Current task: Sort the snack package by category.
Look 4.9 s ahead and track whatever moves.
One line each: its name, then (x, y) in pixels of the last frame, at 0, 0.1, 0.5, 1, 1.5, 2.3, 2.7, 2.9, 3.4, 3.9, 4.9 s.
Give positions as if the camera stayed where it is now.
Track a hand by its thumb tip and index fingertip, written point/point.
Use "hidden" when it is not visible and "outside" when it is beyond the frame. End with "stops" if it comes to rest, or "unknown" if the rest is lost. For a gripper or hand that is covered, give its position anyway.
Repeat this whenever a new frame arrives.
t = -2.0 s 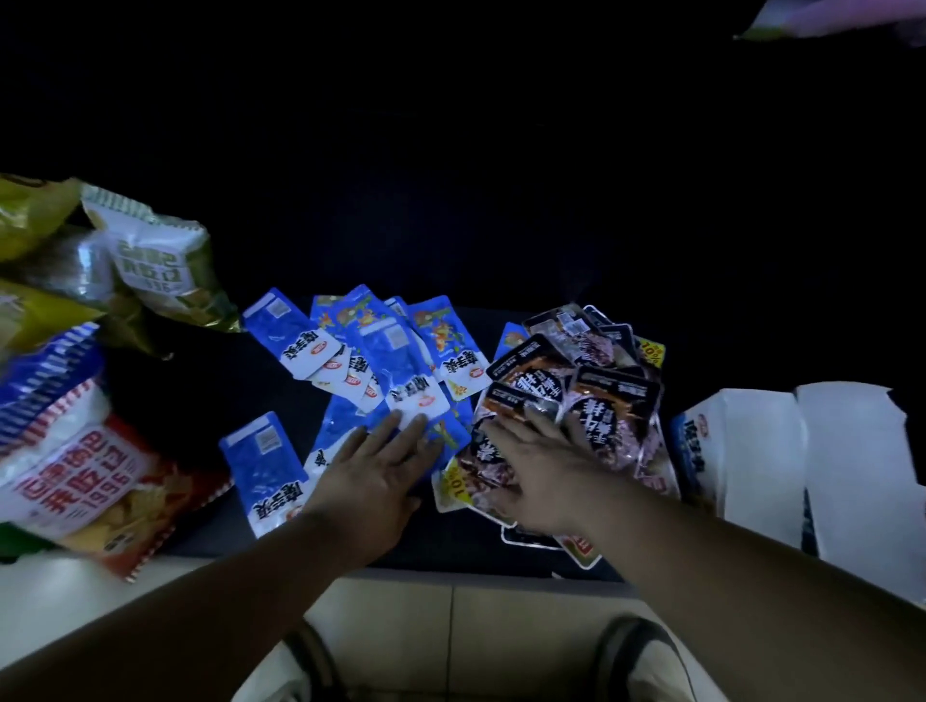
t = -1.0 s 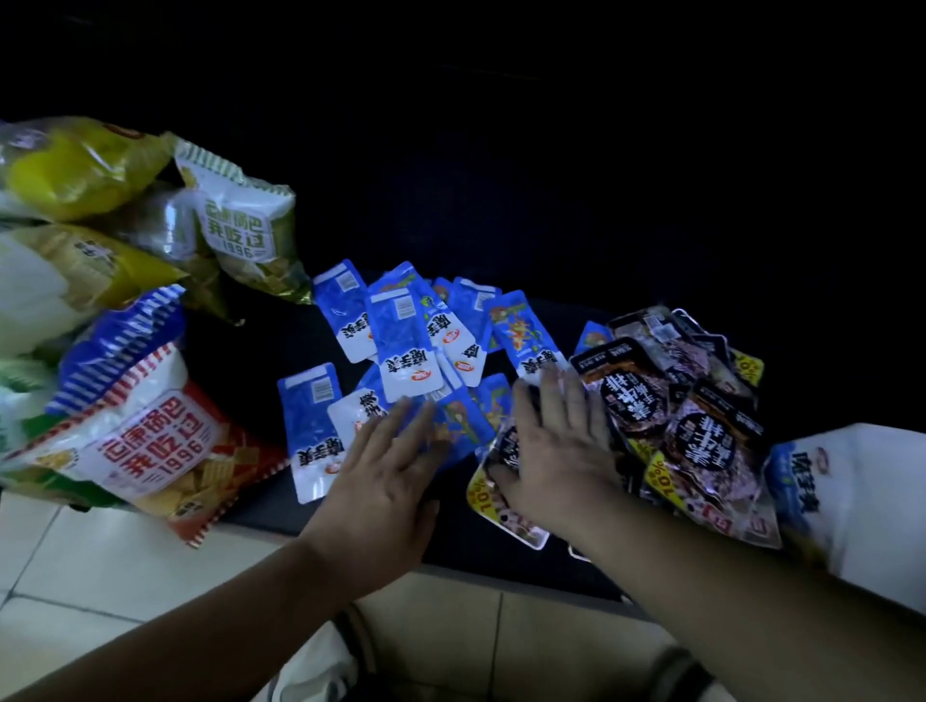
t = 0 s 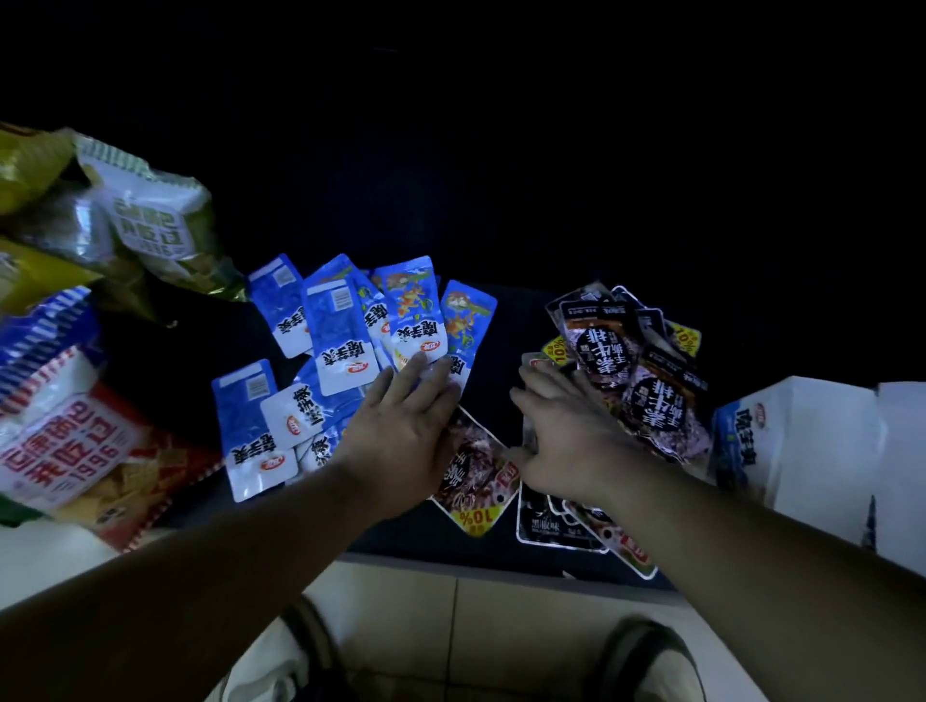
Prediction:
pile of blue snack packets: (347, 369) (348, 371) (348, 377) (350, 371) (360, 377) (347, 380) (345, 377) (343, 376) (346, 381) (359, 384) (336, 381)
pile of black snack packets: (625, 405) (620, 408) (614, 407) (624, 415) (594, 391) (594, 391) (594, 391) (594, 391) (594, 391) (594, 391) (613, 416)
black snack packet: (475, 475) (469, 467) (457, 486) (542, 404) (537, 385) stops
left hand: (452, 443)/(448, 392) (431, 474)/(435, 424) (421, 490)/(435, 424) (382, 492)/(390, 426) (352, 484)/(336, 411) (342, 484)/(328, 425) (371, 512)/(372, 417) (348, 496)/(359, 423) (359, 418)/(340, 325) (351, 519)/(335, 391) (484, 490)/(477, 388)
right hand: (498, 440)/(507, 378) (480, 427)/(487, 387) (449, 461)/(445, 377) (564, 422)/(557, 303) (406, 419)/(427, 338) (361, 438)/(397, 356) (387, 432)/(417, 361) (365, 436)/(398, 370) (360, 448)/(390, 343) (373, 452)/(399, 327) (549, 448)/(590, 372)

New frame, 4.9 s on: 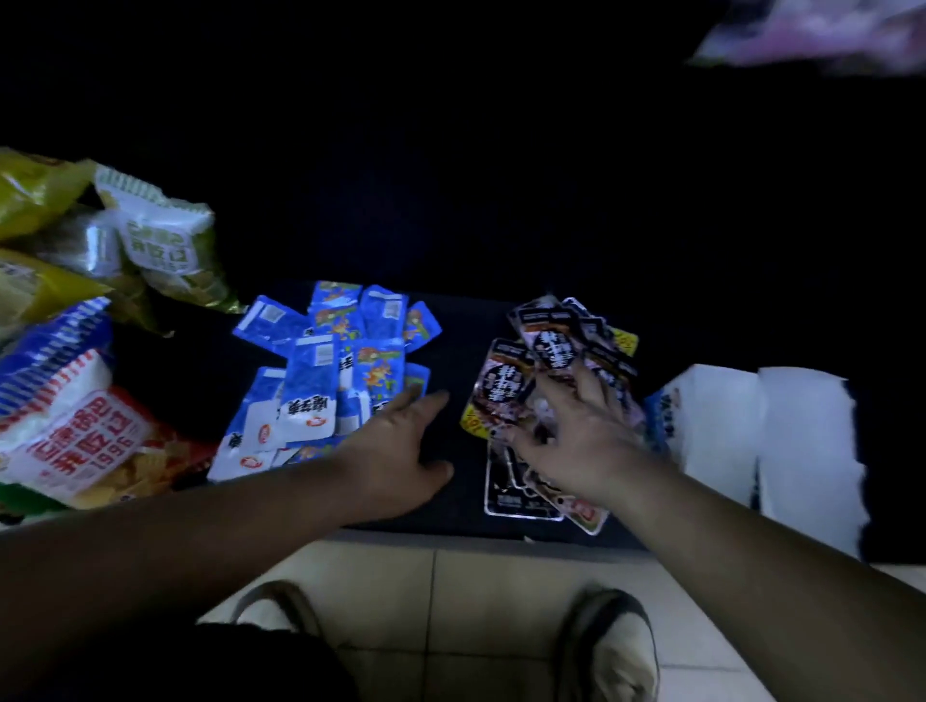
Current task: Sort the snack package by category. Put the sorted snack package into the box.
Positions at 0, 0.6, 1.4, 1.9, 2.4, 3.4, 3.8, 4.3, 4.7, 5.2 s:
pile of blue snack packets: (326, 379) (375, 355) stops
pile of black snack packets: (557, 398) (552, 402) (509, 413) (498, 432) (500, 477) stops
black snack packet: (501, 385) (510, 377) (433, 363) stops
stack of black snack packets: hidden hidden (529, 402) (540, 414) (539, 406) (541, 382) (575, 339) (592, 330) (677, 343) (618, 291)
left hand: (455, 462)/(448, 381) (557, 440)/(557, 379) (531, 423)/(504, 390) (526, 409)/(516, 376) (527, 387)/(520, 364) (515, 390)/(498, 378) (539, 353)/(526, 340) (563, 320)/(550, 302) (637, 332)/(652, 305) (570, 283)/(602, 259)
right hand: (507, 426)/(541, 366) (575, 409)/(607, 381) (544, 376)/(589, 342) (538, 398)/(580, 352) (559, 418)/(567, 357) (560, 397)/(612, 307) (577, 356)/(660, 275) (611, 315)/(648, 269) (653, 400)/(754, 255) (739, 451)/(741, 355)

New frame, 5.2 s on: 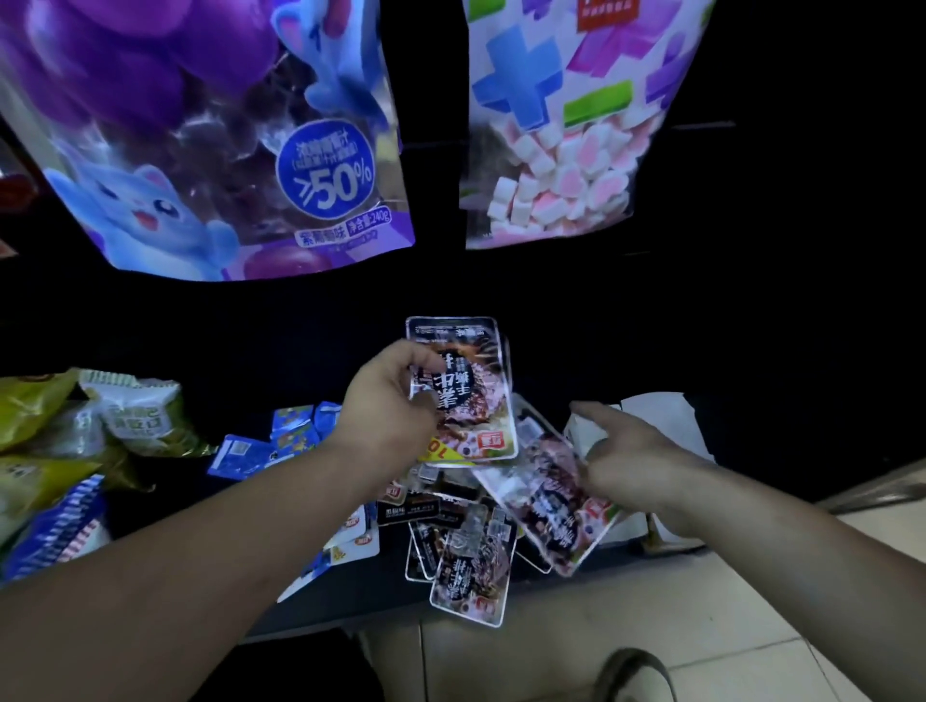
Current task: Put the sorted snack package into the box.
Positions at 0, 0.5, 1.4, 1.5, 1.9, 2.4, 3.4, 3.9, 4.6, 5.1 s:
stack of black snack packets: (460, 391) (518, 407) (549, 392) (549, 390) (553, 402) (553, 387) (541, 429) (643, 432) (616, 434) (620, 415)
left hand: (430, 392)/(444, 374) (473, 400)/(484, 377) (543, 411)/(549, 337) (556, 433)/(556, 341) (559, 516)/(565, 368) (560, 484)/(554, 363) (527, 408)/(541, 352) (646, 417)/(650, 404) (592, 446)/(617, 410) (599, 433)/(623, 400)
right hand: (570, 474)/(568, 406) (553, 416)/(553, 352) (553, 393)/(580, 321) (552, 394)/(578, 320) (559, 390)/(576, 327) (559, 384)/(581, 315) (560, 430)/(557, 356) (667, 432)/(666, 374) (640, 448)/(627, 388) (648, 431)/(644, 402)

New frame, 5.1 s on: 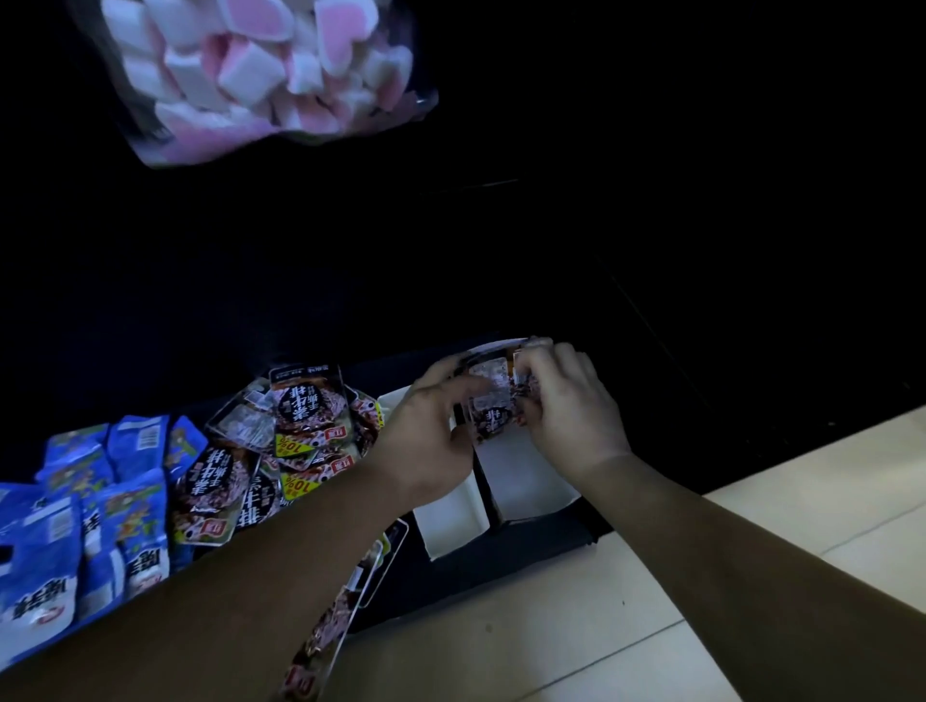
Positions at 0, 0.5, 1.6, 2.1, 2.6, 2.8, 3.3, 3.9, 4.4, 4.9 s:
black snack packet: (211, 489) (211, 489) (188, 502) (245, 542) (267, 535) (267, 535) (277, 525) (143, 546) (291, 552) (277, 556)
stack of black snack packets: hidden hidden (312, 553) (295, 547) (292, 543) (284, 542) (288, 545) (276, 562) stops
left hand: (462, 424)/(491, 378) (424, 425)/(445, 386) (263, 550)/(258, 501) (255, 561)/(238, 521) (264, 553)/(255, 506) (274, 548)/(257, 512) (255, 518)/(252, 524) (87, 491)/(91, 467) (237, 580)/(210, 554) (250, 568)/(241, 533)
right hand: (531, 410)/(521, 376) (493, 424)/(504, 391) (288, 569)/(359, 479) (288, 522)/(357, 475) (306, 542)/(348, 477) (298, 538)/(333, 482) (309, 521)/(342, 458) (286, 516)/(317, 472) (285, 554)/(315, 475) (269, 554)/(303, 476)

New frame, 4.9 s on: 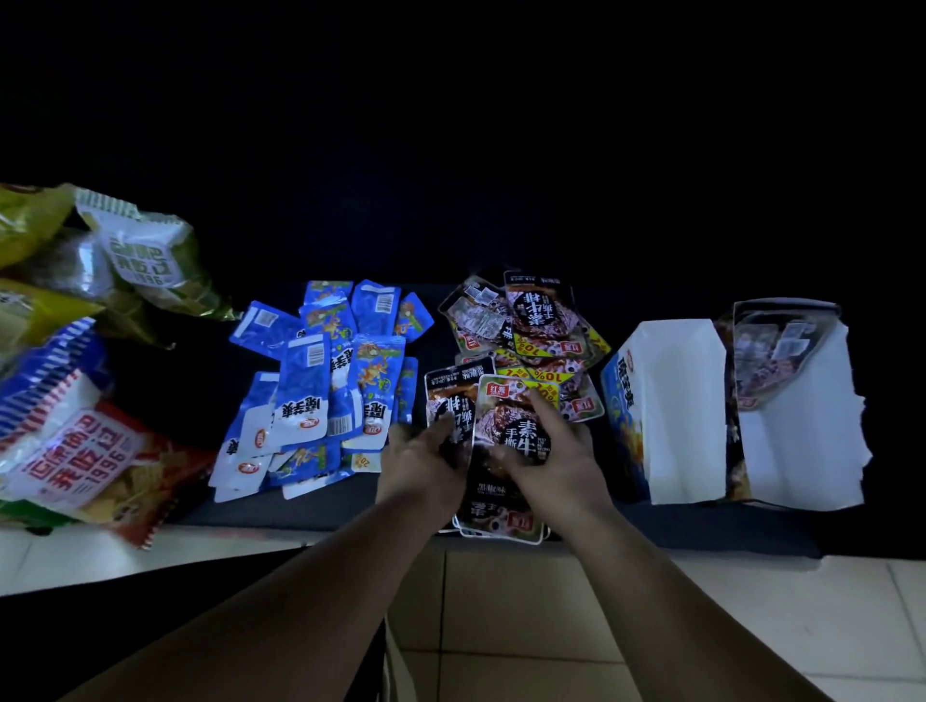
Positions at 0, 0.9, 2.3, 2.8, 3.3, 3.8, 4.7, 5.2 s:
stack of black snack packets: (492, 446) (490, 427) (476, 396) (510, 394) (780, 367) (900, 342) (841, 360) (829, 385)
left hand: (466, 447)/(456, 413) (475, 421)/(441, 356) (459, 424)/(453, 397) (470, 403)/(468, 365) (729, 404)/(781, 318) (833, 371)/(909, 327) (756, 421)/(804, 362) (741, 400)/(770, 403)
right hand: (497, 441)/(532, 380) (510, 415)/(525, 356) (489, 443)/(522, 322) (510, 402)/(531, 311) (770, 406)/(810, 230) (922, 381)/outside (850, 389)/(917, 336) (836, 373)/(910, 230)

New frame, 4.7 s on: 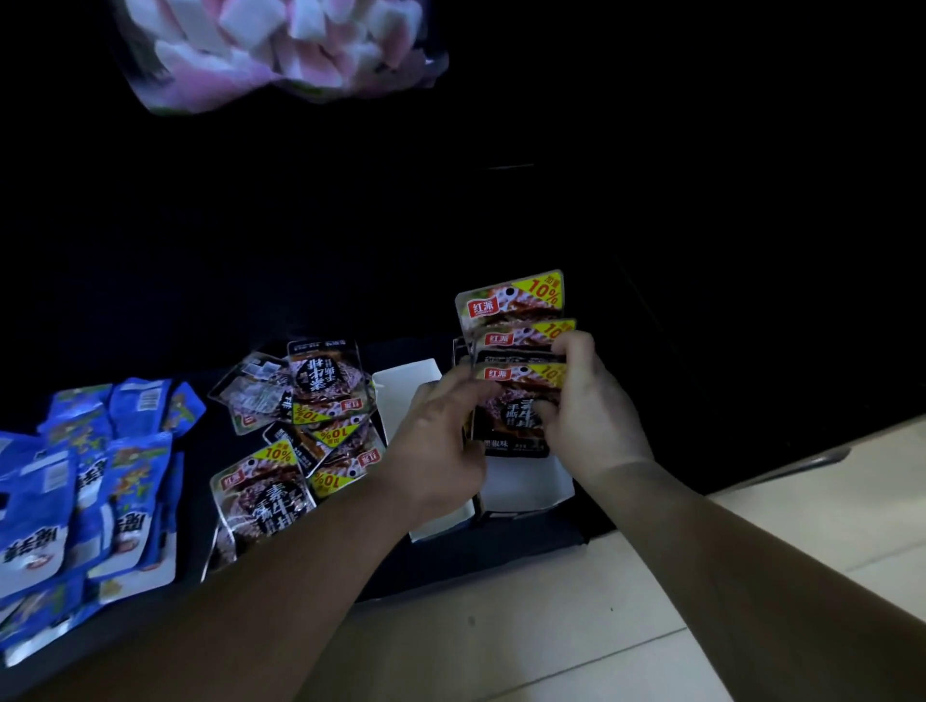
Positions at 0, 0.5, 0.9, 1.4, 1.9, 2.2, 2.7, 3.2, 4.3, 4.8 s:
pile of black snack packets: (297, 434) (297, 434) (297, 434) (297, 434) (297, 434) (297, 434) (297, 434) (297, 434) (271, 450) (271, 451)
stack of black snack packets: (517, 376) (501, 400) (501, 402) (508, 417) (508, 421) (505, 418) (518, 408) (514, 427) (496, 405) (496, 405)
left hand: (471, 443)/(498, 383) (447, 429)/(476, 424) (440, 401)/(471, 374) (461, 414)/(475, 387) (471, 404)/(484, 408) (466, 418)/(468, 412) (514, 481)/(516, 401) (476, 461)/(486, 431) (249, 540)/(246, 513) (235, 559)/(210, 497)
right hand: (541, 397)/(557, 348) (518, 388)/(510, 272) (532, 354)/(530, 342) (547, 398)/(527, 351) (522, 415)/(516, 379) (525, 393)/(519, 377) (536, 400)/(542, 357) (513, 473)/(489, 433) (234, 484)/(253, 442) (227, 422)/(260, 380)

